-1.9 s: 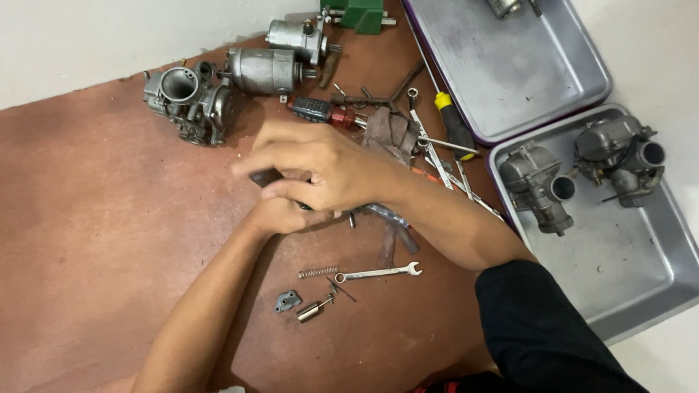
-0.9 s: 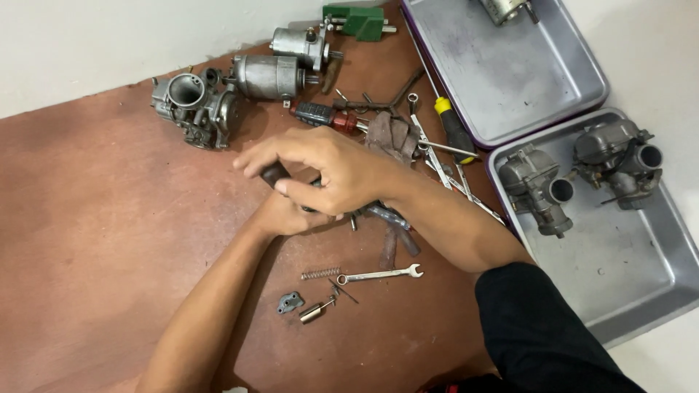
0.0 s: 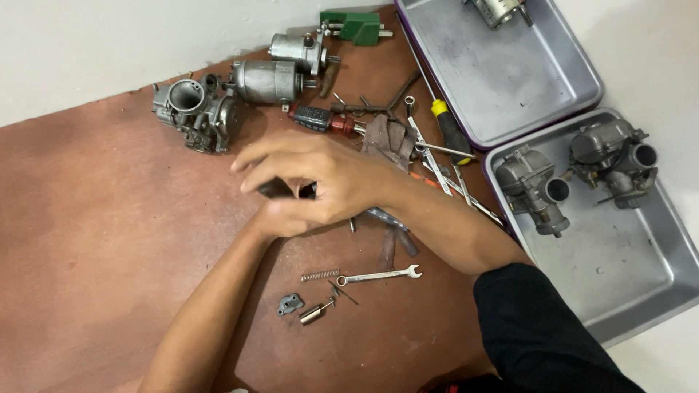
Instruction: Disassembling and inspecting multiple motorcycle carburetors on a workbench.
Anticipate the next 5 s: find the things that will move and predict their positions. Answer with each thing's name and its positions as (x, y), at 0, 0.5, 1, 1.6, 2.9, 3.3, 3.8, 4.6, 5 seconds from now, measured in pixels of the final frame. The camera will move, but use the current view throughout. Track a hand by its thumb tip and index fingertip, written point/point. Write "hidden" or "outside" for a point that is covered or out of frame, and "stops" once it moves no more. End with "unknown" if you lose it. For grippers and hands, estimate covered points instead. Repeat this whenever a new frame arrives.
dark-handled screwdriver: (277, 189) (268, 180) (275, 188) (273, 188) (292, 174) (295, 180) (290, 173) hidden hidden
grey carburetor with clear hoses: hidden hidden hidden (324, 194) (344, 175) (358, 164) (348, 165) hidden hidden
left hand: (288, 249)/(285, 228) (292, 250)/(289, 230) (295, 250)/(292, 230) (323, 206)/(317, 179) (348, 204)/(347, 173) (349, 197)/(349, 168) (353, 194)/(351, 165) (349, 197)/(351, 167) (346, 197)/(349, 170)
right hand: (266, 202)/(244, 187) (274, 188)/(245, 176) (270, 199)/(247, 188) (276, 196)/(247, 184) (286, 180)/(276, 153) (286, 196)/(284, 165) (288, 187)/(269, 156) (315, 191)/(323, 175) (321, 190)/(316, 173)

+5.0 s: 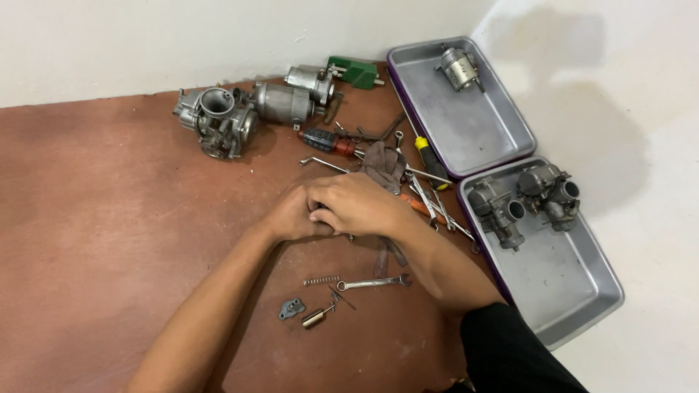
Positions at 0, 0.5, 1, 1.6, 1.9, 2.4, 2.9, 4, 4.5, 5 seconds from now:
dark-handled screwdriver: hidden hidden hidden hidden hidden hidden (377, 247) (374, 252) (377, 251) (375, 152)
grey carburetor with clear hoses: hidden hidden hidden hidden (328, 212) (328, 214) (346, 206) stops
left hand: (327, 230)/(331, 208) (329, 231)/(334, 208) (326, 229)/(335, 209) (327, 230)/(334, 210) (330, 230)/(335, 207) (330, 232)/(335, 205) (336, 235)/(342, 183) (336, 236)/(342, 184) (335, 237)/(343, 187) (342, 235)/(343, 186)
right hand: (318, 216)/(314, 203) (321, 216)/(317, 212) (323, 218)/(321, 213) (323, 219)/(320, 213) (325, 221)/(316, 207) (324, 211)/(316, 207) (325, 302)/(327, 297) (325, 306)/(332, 295) (327, 300)/(332, 292) (375, 122)/(360, 119)

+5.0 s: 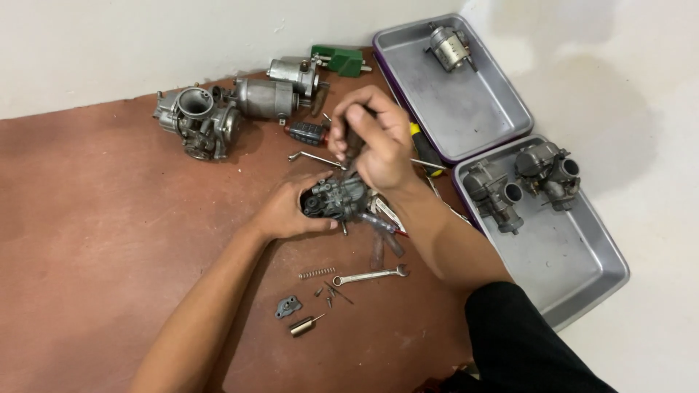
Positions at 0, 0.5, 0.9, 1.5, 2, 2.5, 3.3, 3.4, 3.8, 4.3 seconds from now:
dark-handled screwdriver: (355, 142) (327, 157) (306, 159) (311, 160) (308, 163) (311, 166) (312, 167) (305, 158) (311, 169) (315, 165)
grey carburetor with clear hoses: (336, 199) (335, 205) (332, 211) stops
left hand: (333, 230)/(332, 178) (334, 227)/(325, 196) (334, 229)/(323, 210) (330, 229)/(322, 211) (333, 229)/(324, 213) (331, 224)/(323, 206) (329, 227)/(327, 203) (329, 228)/(321, 211) stops
right hand: (353, 109)/(337, 107) (317, 130)/(306, 133) (282, 172)/(292, 146) (291, 164)/(290, 152) (290, 169)/(285, 147) (295, 183)/(293, 154) (300, 182)/(298, 156) (305, 162)/(291, 144) (294, 187)/(293, 156) (296, 182)/(296, 151)

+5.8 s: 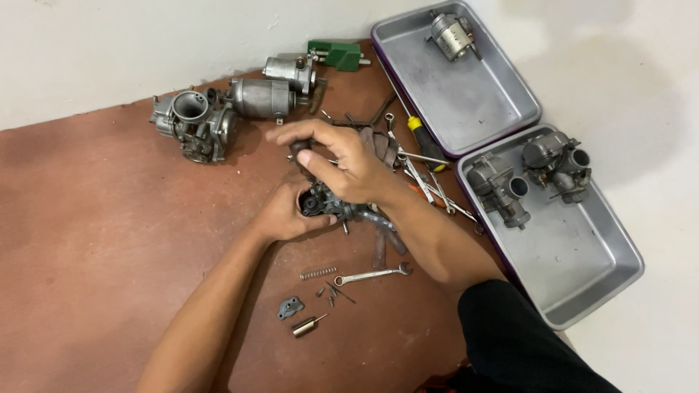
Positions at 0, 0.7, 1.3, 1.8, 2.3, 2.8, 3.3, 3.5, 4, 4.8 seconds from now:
right hand: (295, 151)/(275, 139) (288, 168)/(282, 144) (290, 164)/(280, 139) (289, 169)/(283, 145) (287, 176)/(281, 148) (287, 169)/(274, 149) (297, 164)/(285, 152) (293, 165)/(283, 150) (293, 176)/(282, 156) (305, 160)/(285, 154)

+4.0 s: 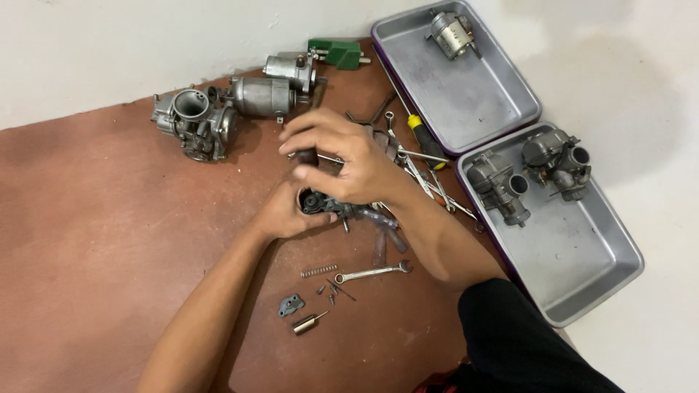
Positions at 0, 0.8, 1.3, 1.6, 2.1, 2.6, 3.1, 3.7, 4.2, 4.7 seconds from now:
dark-handled screwdriver: (307, 157) (310, 151) (310, 158) (311, 149) (306, 151) (327, 174) (327, 179) (353, 228) (350, 232) (343, 220)
grey carburetor with clear hoses: (333, 204) (334, 201) (334, 204) (334, 198) (334, 199) (334, 205) (333, 205) (330, 201) (332, 201) (311, 209)
left hand: (332, 213)/(326, 193) (333, 218)/(321, 197) (335, 216)/(323, 198) (330, 221)/(320, 203) (330, 219)/(321, 201) (330, 219)/(322, 201) (326, 222)/(320, 203) (331, 229)/(331, 188) stops
right hand: (294, 171)/(283, 151) (306, 155)/(286, 149) (303, 166)/(283, 150) (304, 162)/(283, 139) (300, 164)/(281, 138) (317, 185)/(302, 179) (317, 193)/(320, 188) (324, 301)/(323, 288) (325, 299)/(325, 291) (317, 218)/(316, 209)

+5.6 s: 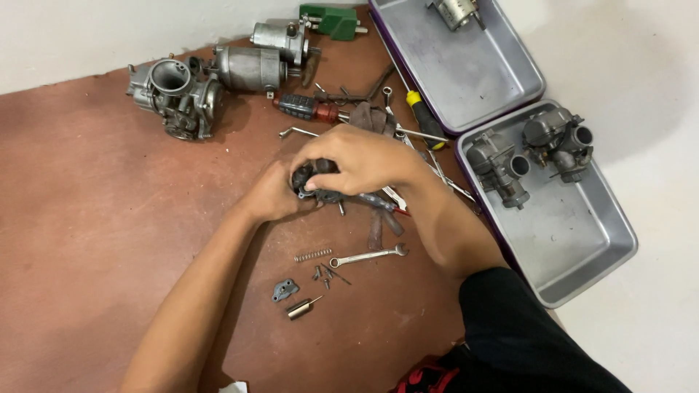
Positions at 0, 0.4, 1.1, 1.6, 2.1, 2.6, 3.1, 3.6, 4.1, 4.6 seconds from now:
dark-handled screwdriver: (325, 167) (342, 159) (343, 143) (335, 157) (328, 169) (360, 221) (359, 221) (358, 222) (333, 167) (326, 171)
small round black cap: (303, 177) (311, 173) (309, 156) (281, 163) (282, 154) (283, 158) (285, 160) (285, 162) (288, 163) (294, 169)
left hand: (314, 205)/(315, 178) (317, 210)/(317, 180) (258, 150)/(296, 118) (285, 171)/(288, 153) (280, 155)/(285, 150) (282, 157)/(286, 156) (284, 160)/(288, 157) (287, 164)/(288, 158) (295, 176)/(293, 164) (302, 185)/(298, 169)
right hand: (308, 180)/(298, 170) (325, 182)/(300, 170) (317, 174)/(303, 151) (292, 164)/(279, 146) (311, 168)/(303, 157) (328, 281)/(326, 280) (336, 268)/(331, 270) (321, 276)/(326, 283) (316, 173)/(312, 167) (315, 171)/(312, 168)

